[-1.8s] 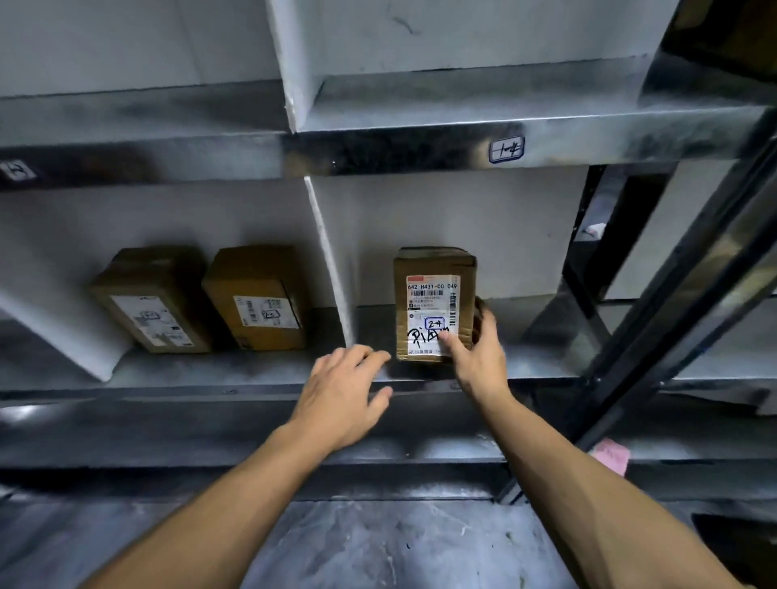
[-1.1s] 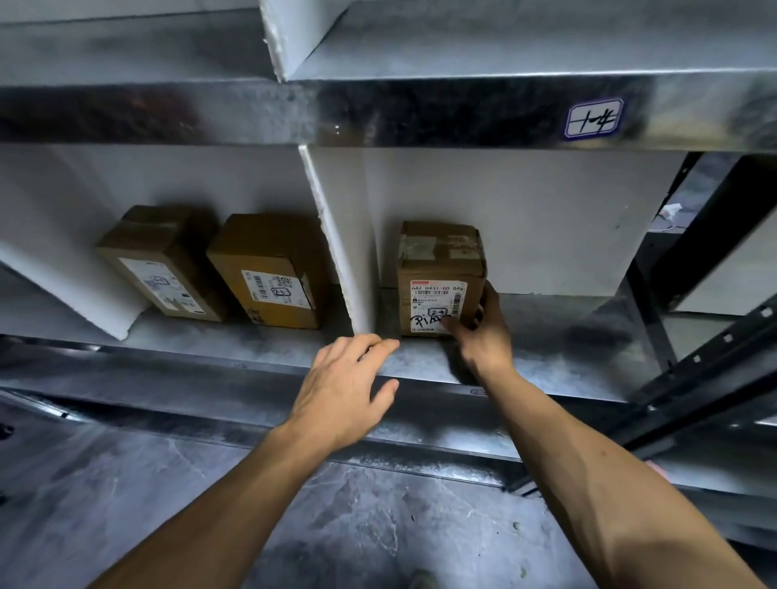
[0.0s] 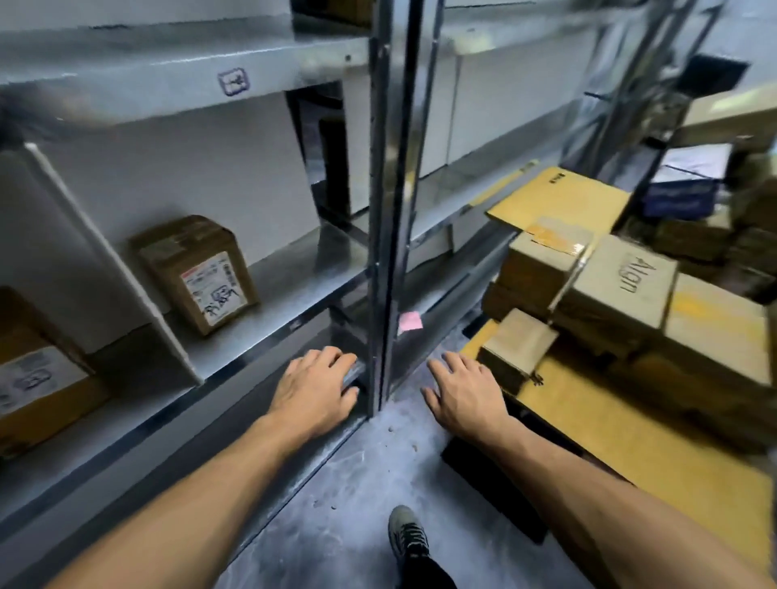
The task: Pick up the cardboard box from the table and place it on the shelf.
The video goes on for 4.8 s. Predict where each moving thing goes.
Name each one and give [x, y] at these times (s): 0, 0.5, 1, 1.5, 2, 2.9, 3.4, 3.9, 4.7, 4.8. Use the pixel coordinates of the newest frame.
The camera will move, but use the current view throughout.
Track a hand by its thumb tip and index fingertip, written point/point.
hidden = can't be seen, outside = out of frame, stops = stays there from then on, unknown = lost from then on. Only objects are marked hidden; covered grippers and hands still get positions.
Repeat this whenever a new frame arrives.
small cardboard box with yellow-marked label: [518, 347] [518, 347] [531, 338] [507, 319] [444, 315] [342, 302] [331, 261] [302, 216] [289, 227] [289, 228]
left hand: [358, 383]/[356, 351] [489, 362]/[490, 336] [511, 353]/[504, 334] [493, 340]/[490, 322] [435, 342]/[418, 319] [337, 337]/[315, 307] [327, 314]/[311, 280] [286, 286]/[271, 271] [285, 289]/[266, 273] [284, 291]/[265, 276]
right hand: [424, 388]/[435, 375] [529, 382]/[540, 369] [530, 363]/[533, 346] [509, 340]/[511, 327] [463, 330]/[451, 315] [375, 316]/[369, 287] [340, 286]/[348, 254] [315, 235]/[320, 214] [302, 252]/[304, 232] [305, 254]/[305, 234]

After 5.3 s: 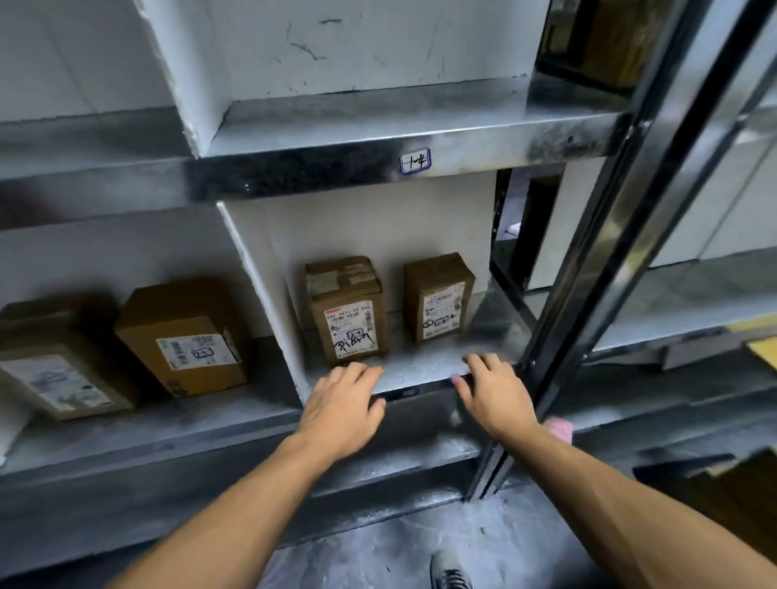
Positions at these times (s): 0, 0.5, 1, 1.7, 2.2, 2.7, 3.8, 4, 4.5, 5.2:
left hand: [384, 394]/[381, 361] [517, 477]/[524, 434] outside unknown
right hand: [455, 378]/[464, 362] [601, 529]/[627, 510] outside unknown

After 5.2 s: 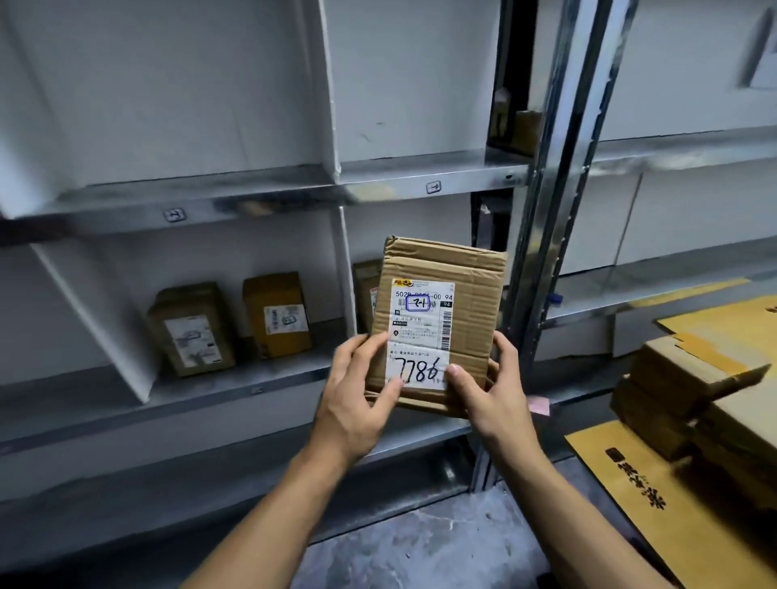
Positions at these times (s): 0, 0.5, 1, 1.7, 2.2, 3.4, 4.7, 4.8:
creased cardboard box marked 7786: [437, 328] [269, 324] outside outside outside outside stops
left hand: [401, 381]/[389, 334] [155, 440]/[132, 401] outside outside outside outside outside outside
right hand: [448, 367]/[482, 326] [291, 361]/[316, 312] outside outside outside outside outside outside

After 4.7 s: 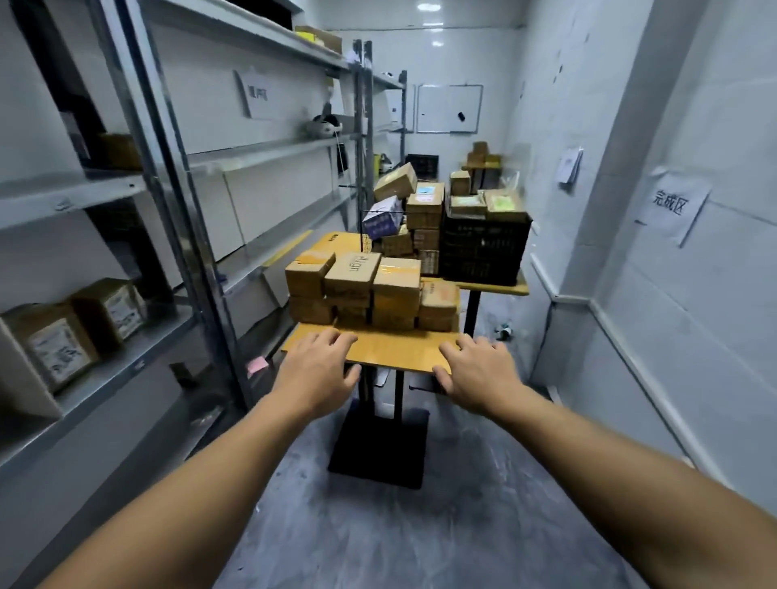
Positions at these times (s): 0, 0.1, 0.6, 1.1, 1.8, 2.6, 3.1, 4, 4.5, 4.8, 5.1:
cardboard box with yellow tape band: [397, 285] [397, 285] [397, 285] [397, 285] [400, 278] [401, 229] [346, 230] [166, 371] outside outside outside
left hand: [362, 362]/[357, 333] [377, 352]/[372, 328] [387, 283]/[383, 268] [390, 276]/[387, 267] [395, 277]/[387, 275] [385, 235]/[373, 232] [353, 242]/[327, 234] [191, 412]/[125, 419] outside outside unknown
right hand: [433, 366]/[446, 355] [442, 362]/[456, 351] [420, 293]/[428, 288] [408, 276]/[414, 272] [406, 278]/[413, 271] [422, 236]/[423, 228] [378, 243]/[370, 233] [232, 359]/[210, 341] [73, 459]/[20, 449] outside outside

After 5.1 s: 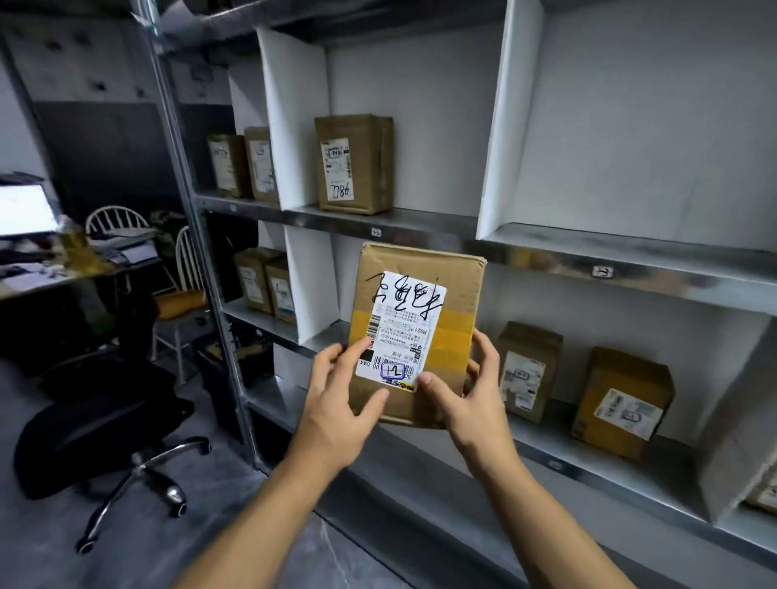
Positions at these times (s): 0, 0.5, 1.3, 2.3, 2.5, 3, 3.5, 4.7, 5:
cardboard box with yellow tape band: [416, 334] [372, 213] [406, 140] [418, 164] [403, 160] [403, 160] hidden hidden hidden
left hand: [382, 393]/[372, 340] [323, 264]/[312, 230] [333, 222]/[338, 203] [353, 223]/[357, 203] [349, 235]/[356, 216] [390, 313]/[401, 295] [584, 468]/[613, 438] unknown
right hand: [420, 374]/[473, 327] [380, 248]/[416, 212] [408, 162]/[446, 137] [427, 189]/[466, 168] [418, 202]/[445, 183] [432, 336]/[450, 330] [675, 571]/outside unknown

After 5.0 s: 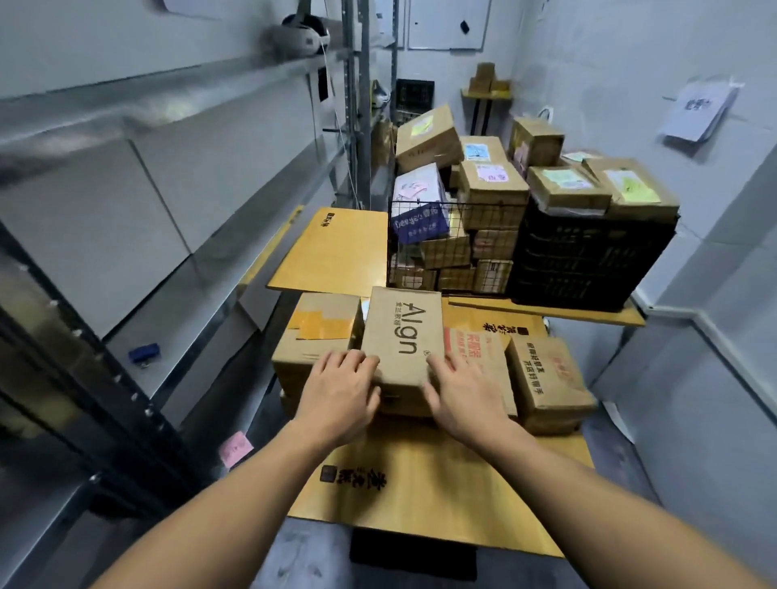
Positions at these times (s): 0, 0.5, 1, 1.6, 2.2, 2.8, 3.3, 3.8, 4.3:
cardboard box printed Algn: [403, 344] [408, 338] [431, 326] [432, 329] [425, 340] [418, 343] [363, 383] outside outside
left hand: [383, 384]/[377, 354] [387, 368]/[378, 350] [410, 344]/[390, 315] [450, 366]/[426, 334] [416, 372]/[390, 350] [441, 397]/[409, 358] [394, 465]/[348, 426] outside unknown
right hand: [419, 377]/[428, 355] [427, 365]/[434, 341] [483, 354]/[483, 322] [485, 347]/[480, 329] [485, 361]/[485, 334] [490, 353]/[480, 333] [425, 431]/[420, 355] outside/[270, 566] unknown

